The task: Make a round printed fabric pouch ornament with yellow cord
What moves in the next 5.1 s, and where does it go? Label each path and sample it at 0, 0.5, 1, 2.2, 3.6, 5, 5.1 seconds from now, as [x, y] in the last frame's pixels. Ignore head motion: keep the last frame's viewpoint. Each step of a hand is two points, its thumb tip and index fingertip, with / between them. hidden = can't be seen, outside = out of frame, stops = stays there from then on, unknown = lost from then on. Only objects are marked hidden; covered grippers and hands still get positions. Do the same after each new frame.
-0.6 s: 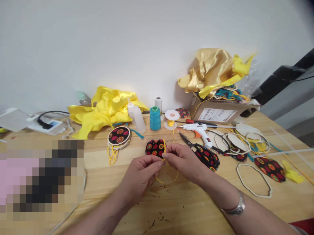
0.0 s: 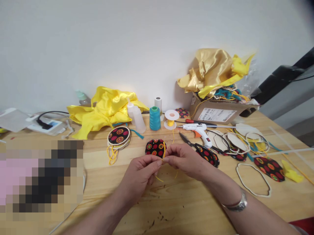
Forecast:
left hand: [163, 159]/[163, 165] [159, 157]/[161, 161] [162, 167]/[169, 171] [165, 163]/[167, 160] [159, 155]/[161, 159] [160, 157]/[163, 161] [160, 158]/[164, 162]
right hand: [164, 160]/[166, 163] [168, 151]/[170, 157] [167, 150]/[171, 156] [165, 159]/[165, 163] [165, 154]/[164, 158] [166, 163]/[166, 166] [167, 163]/[166, 166]

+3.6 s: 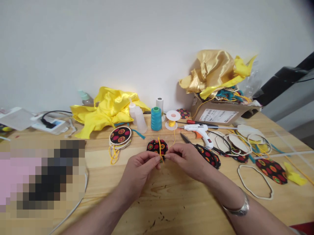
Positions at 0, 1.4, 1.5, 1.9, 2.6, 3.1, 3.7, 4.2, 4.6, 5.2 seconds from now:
left hand: [161, 155]/[162, 159] [161, 158]/[165, 161] [161, 158]/[165, 163] [162, 159]/[166, 163] [159, 155]/[158, 155] [162, 156]/[162, 158] [167, 160]/[168, 161] [166, 158]/[167, 164] [163, 157]/[164, 162] [160, 156]/[162, 160]
right hand: [167, 154]/[165, 159] [168, 163]/[167, 166] [169, 164]/[167, 166] [168, 163]/[168, 166] [162, 174]/[159, 174] [162, 154]/[163, 153] [164, 154]/[166, 160] [165, 152]/[170, 160] [164, 158]/[165, 160] [169, 150]/[171, 156]

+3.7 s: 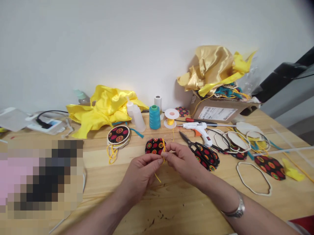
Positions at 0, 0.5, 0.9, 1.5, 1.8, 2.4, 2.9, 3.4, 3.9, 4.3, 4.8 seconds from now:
yellow cord: [163, 155] [163, 155] [162, 154] [165, 152] [166, 152] [164, 150] [163, 152] [162, 153] [158, 153] stops
left hand: [166, 158]/[166, 160] [164, 157]/[165, 162] [161, 156]/[163, 161] [159, 155]/[161, 159] [163, 165]/[168, 168] [162, 161]/[159, 165] [164, 158]/[165, 161] [164, 160]/[164, 163] [159, 155]/[160, 156] [158, 153]/[158, 155] [158, 154]/[158, 154]
right hand: [162, 153]/[165, 159] [163, 151]/[168, 159] [162, 156]/[164, 159] [167, 149]/[170, 154] [167, 149]/[169, 154] [164, 154]/[168, 159] [164, 156]/[165, 160] [162, 158]/[166, 162] [166, 154]/[165, 159] [161, 164]/[162, 168] [159, 171]/[162, 174]

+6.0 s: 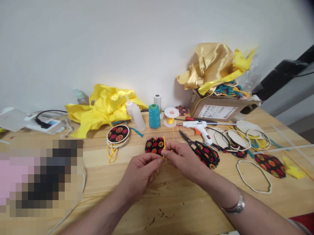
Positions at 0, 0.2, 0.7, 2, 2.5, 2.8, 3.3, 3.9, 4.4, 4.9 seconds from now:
yellow cord: [164, 153] [162, 152] [164, 152] [163, 150] [162, 152] [162, 152] [157, 151] [156, 151] [159, 151] [163, 151]
left hand: [164, 158]/[164, 162] [162, 157]/[162, 161] [162, 155]/[163, 157] [165, 160]/[164, 155] [163, 158]/[165, 161] [164, 159]/[164, 162] [158, 153]/[159, 155] [158, 152]/[156, 153] [160, 154]/[160, 156] [163, 155]/[163, 158]
right hand: [162, 151]/[167, 158] [162, 154]/[163, 159] [165, 152]/[167, 157] [164, 154]/[167, 159] [163, 156]/[166, 160] [162, 156]/[166, 161] [166, 150]/[169, 157] [160, 169]/[159, 170] [162, 148]/[161, 153] [162, 151]/[165, 157]

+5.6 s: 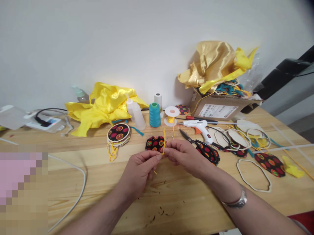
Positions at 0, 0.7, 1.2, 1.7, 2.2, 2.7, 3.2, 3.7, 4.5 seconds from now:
left hand: [162, 154]/[163, 157] [158, 156]/[162, 154] [161, 164]/[170, 165] [164, 159]/[162, 150] [163, 157]/[164, 158] [163, 158]/[163, 161] [159, 152]/[160, 156] [160, 152]/[159, 154] [159, 152]/[160, 153]
right hand: [163, 149]/[166, 157] [169, 146]/[169, 151] [163, 151]/[167, 155] [163, 153]/[166, 158] [163, 154]/[164, 158] [162, 156]/[166, 159] [167, 149]/[169, 156] [159, 168]/[160, 169] [164, 146]/[163, 149]

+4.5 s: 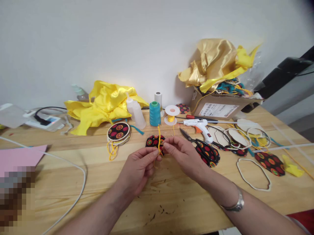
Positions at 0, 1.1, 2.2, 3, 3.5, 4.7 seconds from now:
yellow cord: [159, 149] [164, 148] [164, 149] [165, 147] [165, 147] [162, 148]
left hand: [160, 151]/[160, 152] [163, 153]/[164, 156] [162, 153]/[164, 158] [164, 158]/[165, 162] [162, 162]/[168, 160] [164, 159]/[164, 147]
right hand: [164, 145]/[163, 148] [163, 150]/[166, 154] [165, 150]/[167, 157] [166, 149]/[169, 154] [162, 149]/[168, 154] [165, 152]/[166, 156]

